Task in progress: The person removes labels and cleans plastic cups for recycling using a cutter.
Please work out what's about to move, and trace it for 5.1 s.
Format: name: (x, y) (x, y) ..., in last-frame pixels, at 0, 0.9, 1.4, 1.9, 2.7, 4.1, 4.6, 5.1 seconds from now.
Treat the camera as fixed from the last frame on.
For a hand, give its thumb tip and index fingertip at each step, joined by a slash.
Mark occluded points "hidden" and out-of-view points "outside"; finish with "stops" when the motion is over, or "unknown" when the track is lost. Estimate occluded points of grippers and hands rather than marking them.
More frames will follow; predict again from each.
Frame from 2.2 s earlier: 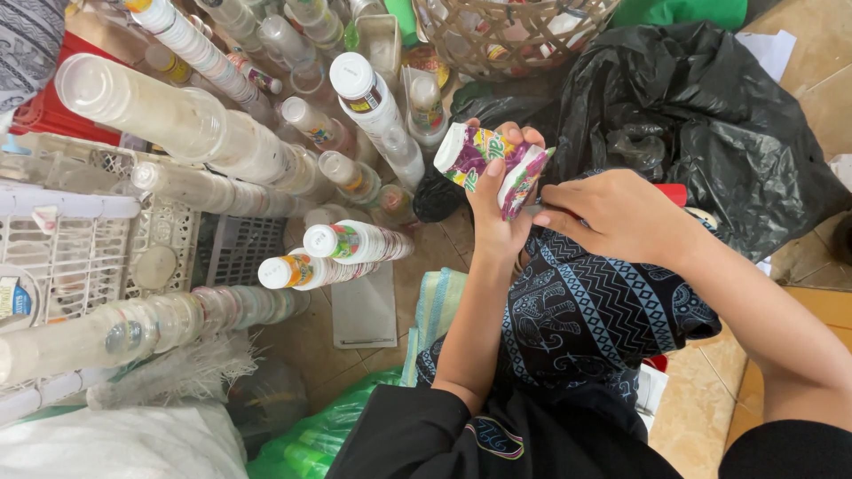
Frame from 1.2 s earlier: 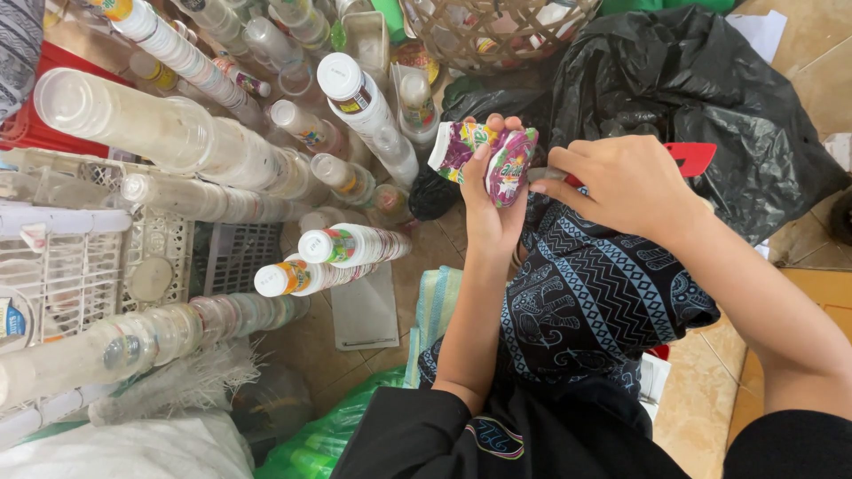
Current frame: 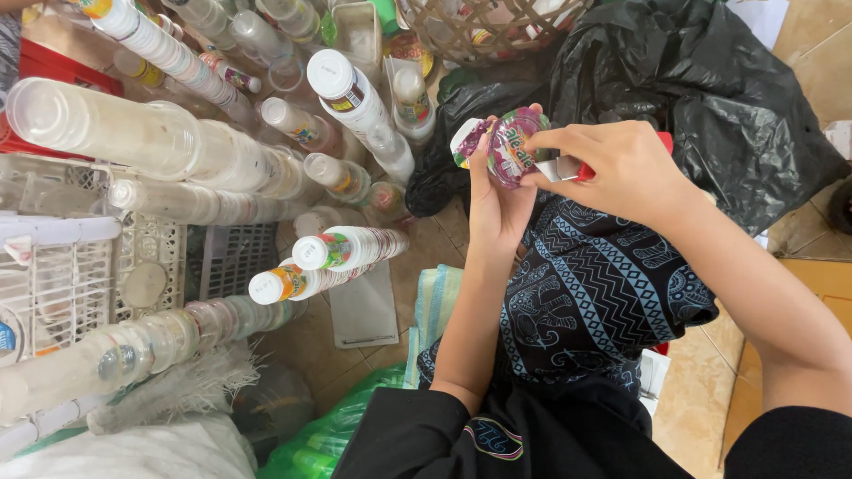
purple printed plastic cup: (503, 148) (544, 171) (557, 190) (560, 183) (513, 157) (530, 166) (523, 167) (516, 153)
red utility cutter: (608, 160) (648, 141) (674, 152) (665, 140) (589, 166) (593, 154) (608, 154) (607, 142)
left hand: (480, 141)/(497, 120) (507, 147)/(557, 139) (515, 160)/(564, 150) (513, 157)/(561, 152) (492, 142)/(510, 128) (487, 138)/(501, 149) (481, 137)/(484, 148) (455, 125)/(474, 133)
right hand: (528, 180)/(531, 147) (581, 139)/(588, 129) (604, 153)/(611, 151) (600, 140)/(605, 139) (531, 206)/(531, 121) (544, 202)/(535, 136) (542, 207)/(546, 138) (547, 193)/(557, 124)

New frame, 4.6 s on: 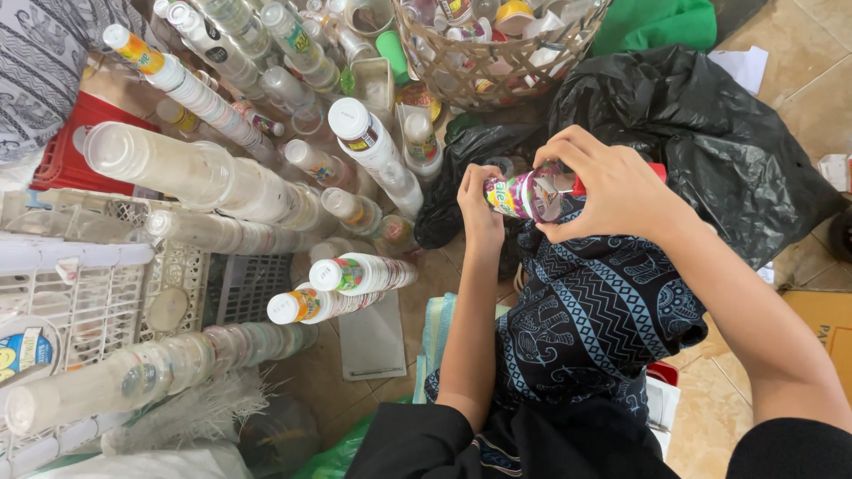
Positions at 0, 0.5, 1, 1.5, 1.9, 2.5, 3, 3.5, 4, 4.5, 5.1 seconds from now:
purple printed plastic cup: (524, 194) (518, 182) (523, 166) (526, 170) (525, 168) (507, 194) (509, 190) (485, 158) (495, 145) (480, 186) (470, 189)
red utility cutter: (599, 181) (597, 170) (603, 159) (605, 160) (604, 160) (593, 186) (598, 187) (593, 158) (598, 186) (585, 163) (582, 193)
left hand: (486, 169)/(489, 178) (463, 158)/(480, 165) (476, 169)/(481, 164) (476, 159)/(488, 162) (475, 156)/(488, 157) (464, 167)/(476, 172) (472, 161)/(475, 165) (464, 145)/(492, 134) (468, 142)/(480, 130) (460, 191)/(465, 148) (429, 185)/(460, 147)
right hand: (542, 228)/(543, 167) (546, 216)/(552, 155) (555, 192)/(551, 121) (561, 198)/(549, 135) (558, 199)/(550, 142) (523, 234)/(526, 159) (526, 232)/(532, 164) (554, 175)/(573, 111) (564, 157)/(578, 173) (555, 158)/(572, 152) (554, 207)/(574, 189)

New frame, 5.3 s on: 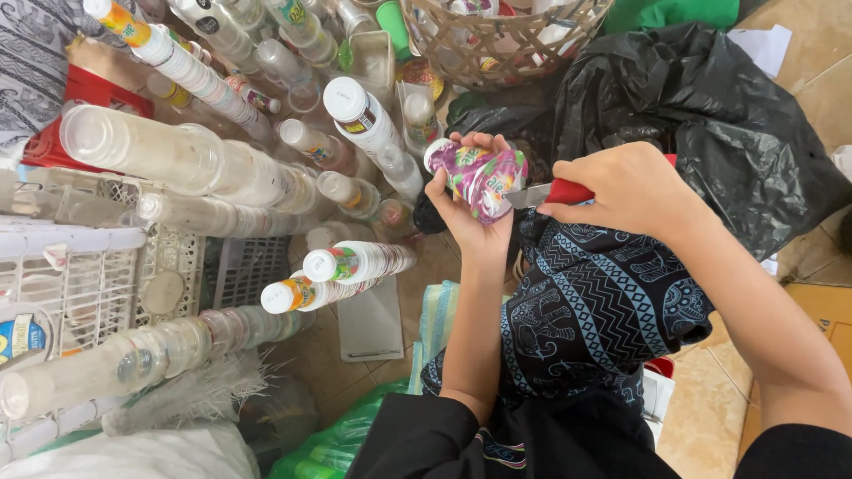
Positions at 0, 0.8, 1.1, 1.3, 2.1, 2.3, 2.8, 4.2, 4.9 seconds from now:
purple printed plastic cup: (477, 176) (492, 170) (494, 171) (496, 168) (474, 176) (473, 180) (482, 175) (482, 172) (461, 167)
red utility cutter: (583, 188) (611, 153) (606, 162) (609, 151) (577, 191) (577, 188) (591, 164) (608, 143) (587, 123)
left hand: (440, 165)/(455, 133) (456, 152)/(466, 147) (459, 151)/(470, 149) (462, 149)/(475, 150) (460, 163)/(462, 146) (455, 169)/(449, 155) (453, 163)/(456, 153) (458, 155)/(470, 153) (439, 155)/(449, 148)
right hand: (542, 212)/(574, 188) (557, 178)/(600, 158) (558, 187)/(601, 161) (559, 176)/(604, 154) (541, 208)/(550, 192) (542, 207)/(547, 189) (547, 190)/(562, 160) (560, 153)/(536, 127) (543, 147)/(546, 101)

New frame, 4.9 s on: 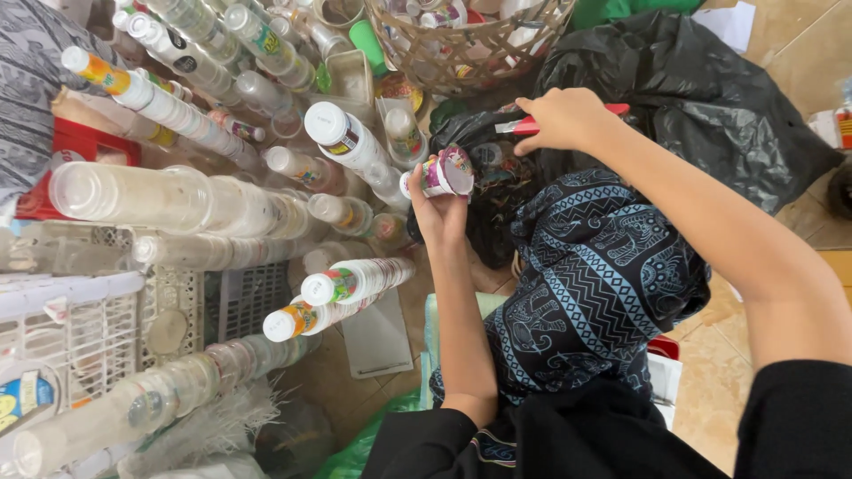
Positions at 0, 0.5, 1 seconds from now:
purple printed plastic cup: (441, 176) (452, 167) (455, 156)
red utility cutter: (559, 120) (539, 113) (525, 121)
left hand: (417, 167)/(426, 158) (435, 159)/(442, 151) (433, 157)/(439, 149)
right hand: (519, 147)/(517, 102) (528, 129)/(532, 120) (491, 133)/(490, 117)

